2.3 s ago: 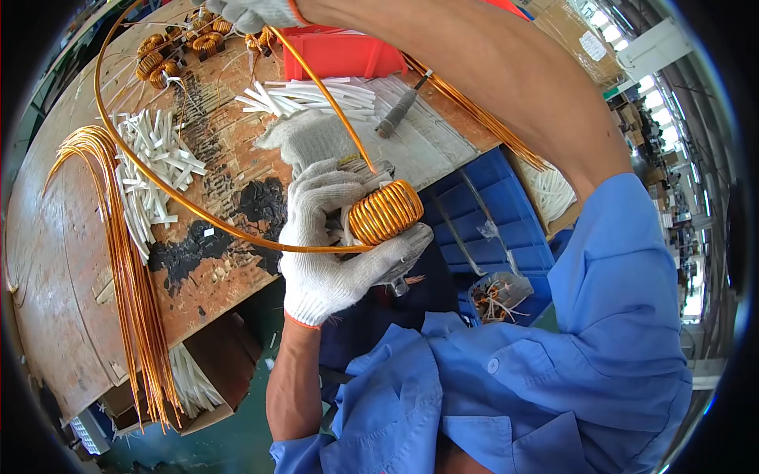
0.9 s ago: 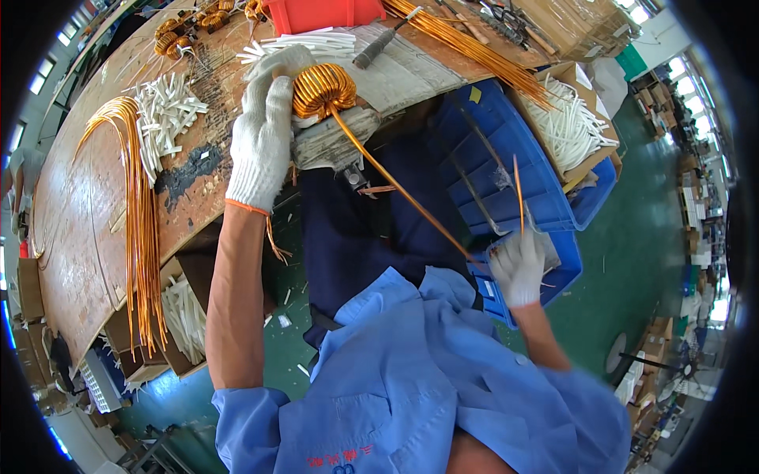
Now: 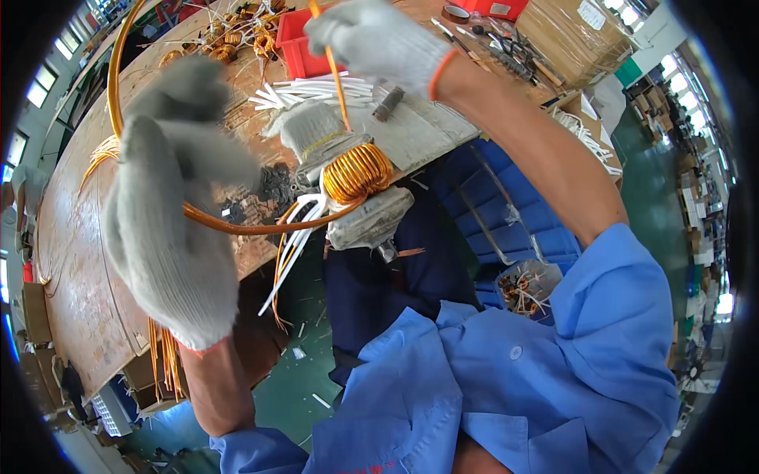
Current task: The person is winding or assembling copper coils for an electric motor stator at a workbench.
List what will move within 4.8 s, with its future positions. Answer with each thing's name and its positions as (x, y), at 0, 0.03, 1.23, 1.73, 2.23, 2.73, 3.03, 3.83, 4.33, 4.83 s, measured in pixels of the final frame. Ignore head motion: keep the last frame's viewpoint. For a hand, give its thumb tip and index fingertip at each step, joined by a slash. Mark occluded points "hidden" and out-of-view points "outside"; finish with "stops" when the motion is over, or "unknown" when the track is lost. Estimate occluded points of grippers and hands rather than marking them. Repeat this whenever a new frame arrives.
long copper wire strand bundle: (115, 83) (120, 78) (395, 281) (379, 283) (355, 379) (388, 342) (512, 259) (235, 34) (267, 76) (245, 76)
left hand: (126, 144)/(207, 143) (110, 138)/(205, 103) (324, 150)/(343, 111) (375, 210)/(314, 141) (352, 180)/(335, 149) (328, 159)/(333, 143) (337, 148)/(313, 127) (342, 129)/(343, 125) (238, 56)/(264, 45) (336, 156)/(350, 178)
right hand: (324, 37)/(323, 50) (309, 49)/(310, 60) (438, 406)/(450, 395) (390, 390)/(397, 382) (384, 384)/(399, 371) (403, 352)/(409, 345) (527, 297)/(499, 324) (311, 46)/(311, 51) (299, 50)/(301, 62) (300, 37)/(311, 50)

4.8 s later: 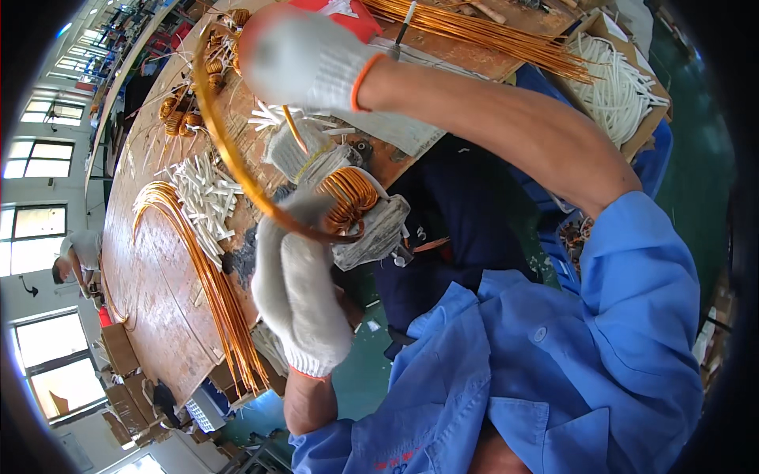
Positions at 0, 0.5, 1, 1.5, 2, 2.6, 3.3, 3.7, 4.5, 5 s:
long copper wire strand bundle: (216, 128) (234, 164) (377, 346) (400, 381) (536, 234) (401, 71) (301, 118) (313, 133) (305, 130) (330, 138)
left hand: (289, 221)/(325, 218) (162, 109)/(246, 57) (328, 220)/(307, 179) (341, 202)/(306, 165) (340, 217)/(293, 155) (374, 212)/(284, 152) (347, 100)/(315, 69) (297, 69)/(297, 80) (257, 91)/(311, 104) (286, 82)/(320, 124)
right hand: (249, 68)/(271, 71) (328, 156)/(332, 151) outside/(423, 461) (419, 390)/(432, 382) (550, 247)/(533, 296) (333, 50)/(335, 52) (264, 134)/(264, 138) (404, 151)/(407, 140) (368, 247)/(369, 230) (387, 280)/(406, 269)

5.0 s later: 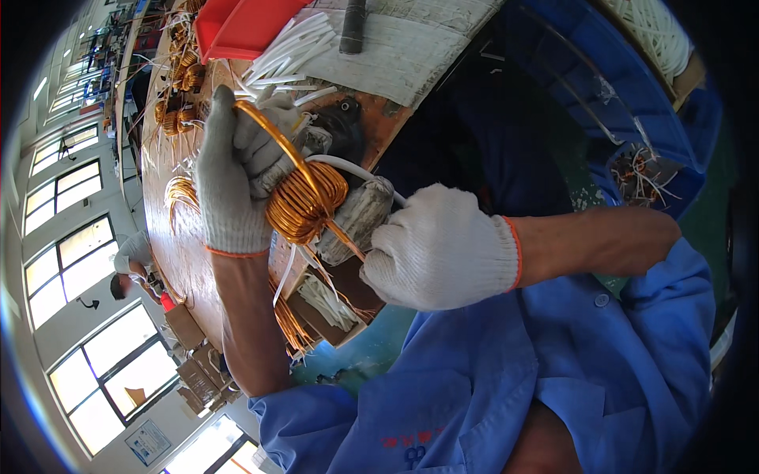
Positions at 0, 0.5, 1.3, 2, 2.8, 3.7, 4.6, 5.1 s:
long copper wire strand bundle: (275, 133) (275, 131) (377, 269) (357, 249) (440, 231) (467, 186) (431, 227) (436, 214)
left hand: (212, 88)/(262, 118) (207, 84)/(234, 126) (147, 175)/(232, 101) (224, 227)/(252, 136) (342, 210)/(285, 153) (316, 191)/(296, 165) (582, 266)/(593, 257) (603, 251)/(605, 239)
right hand: (385, 269)/(402, 257) (362, 255)/(370, 226) (438, 321)/(452, 308) (383, 313)/(376, 292) (453, 252)/(399, 235) (545, 178)/(533, 271) (601, 268)/(617, 253) (664, 60)/(653, 44)

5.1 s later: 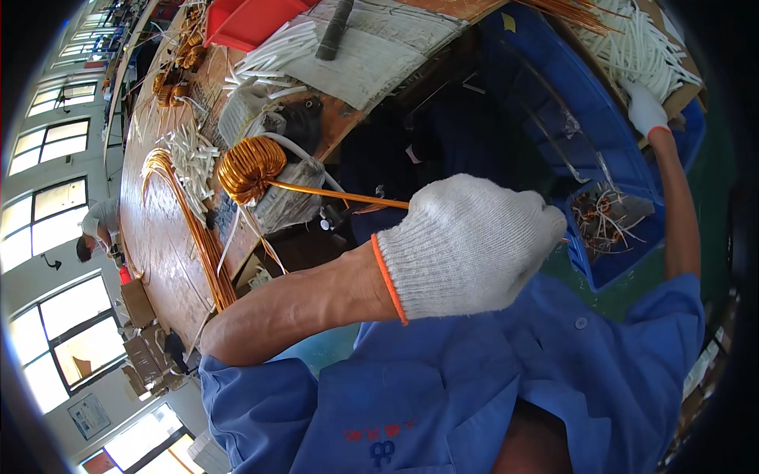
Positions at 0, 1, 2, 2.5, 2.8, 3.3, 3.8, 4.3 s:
long copper wire strand bundle: (356, 198) (396, 205) (422, 223) (419, 226) (415, 227) (413, 225) (426, 228) (420, 225)
white insulating sleeve: hidden (514, 237) (546, 237) (541, 238) (533, 234) (527, 235) (529, 261) (544, 247)
left hand: (521, 248)/(523, 236) (502, 208)/(494, 222) (509, 234)/(498, 247) (504, 233)/(500, 240) (502, 235)/(498, 239) (503, 236)/(498, 236) (506, 247)/(510, 240) (506, 239)/(508, 240)
right hand: (635, 94)/(626, 80) (525, 225)/(530, 189) (560, 240)/(561, 215) (546, 250)/(550, 227) (543, 246)/(546, 223) (539, 245)/(542, 226) (527, 257)/(529, 242) (539, 256)/(548, 234)

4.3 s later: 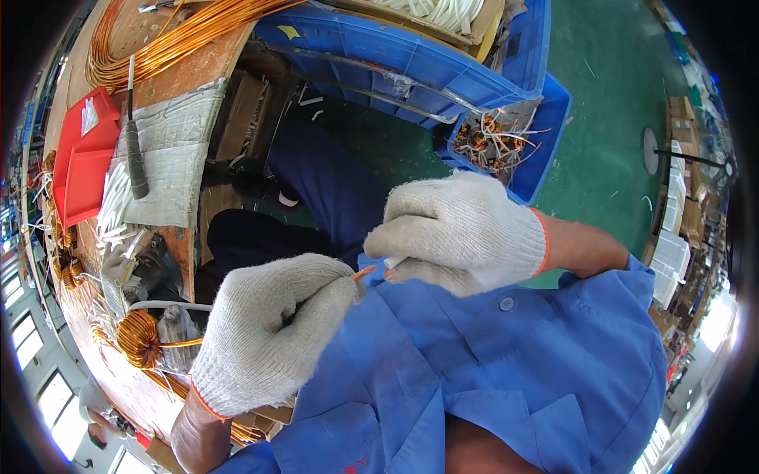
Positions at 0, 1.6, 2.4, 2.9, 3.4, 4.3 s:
copper-wound toroidal coil: (139, 339) hidden (141, 338) (141, 329) (145, 328) (152, 324)
long copper wire strand bundle: (259, 322) (252, 294) (200, 321) (141, 251) (133, 234) (133, 234)
white insulating sleeve: (396, 260) (350, 247) (185, 340) (126, 293) (105, 252) (105, 252)
left hand: (335, 292)/(348, 283) (211, 336)/(210, 312) (105, 329)/(119, 289) (155, 314)/(110, 285) (163, 316)/(133, 301) (164, 311)/(135, 302)
right hand: (392, 276)/(386, 252) (304, 278)/(308, 261) (206, 332)/(212, 327) (153, 276)/(132, 275) (196, 289)/(193, 278) (107, 74)/(111, 69)

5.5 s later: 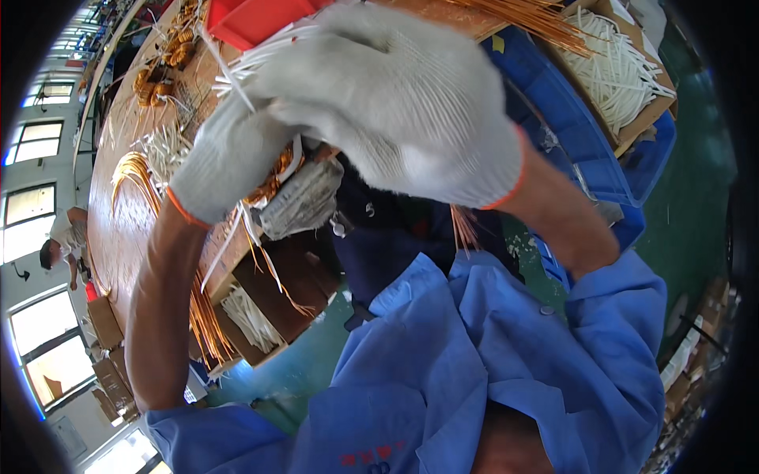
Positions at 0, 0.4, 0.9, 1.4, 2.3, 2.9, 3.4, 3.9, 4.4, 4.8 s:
copper-wound toroidal coil: (272, 175) (273, 179) (272, 177) (273, 180) (271, 178) (255, 177) (270, 152) (274, 152) (239, 237) (619, 244)
long copper wire strand bundle: hidden (290, 59) (297, 60) (301, 58) (299, 54) (255, 49) (261, 59) (330, 7) hidden hidden
white insulating sleeve: hidden (290, 66) (296, 64) (301, 61) (301, 60) (261, 56) (266, 59) (324, 10) hidden hidden
white cable tie: (228, 71) (291, 89) (292, 102) (305, 105) (333, 118) (308, 127) (329, 86) (353, 45) hidden hidden
metal vise handle: (339, 225) (339, 225) (339, 225) (339, 225) (339, 225) (339, 225) (339, 225) (354, 216) (351, 223) (349, 227)
left hand: (293, 123)/(298, 117) (312, 112)/(302, 125) (312, 114)/(306, 118) (312, 114)/(309, 112) (314, 110)/(300, 125) (262, 114)/(279, 109) (314, 151)/(289, 126) (307, 121)/(290, 70) unknown
right hand: (288, 111)/(286, 94) (327, 71)/(312, 65) (320, 103)/(310, 94) (332, 111)/(325, 98) (353, 124)/(349, 121) (379, 127)/(351, 197) (287, 101)/(286, 107) (347, 183)/(372, 190) (267, 280)/(279, 230) (603, 239)/(596, 238)

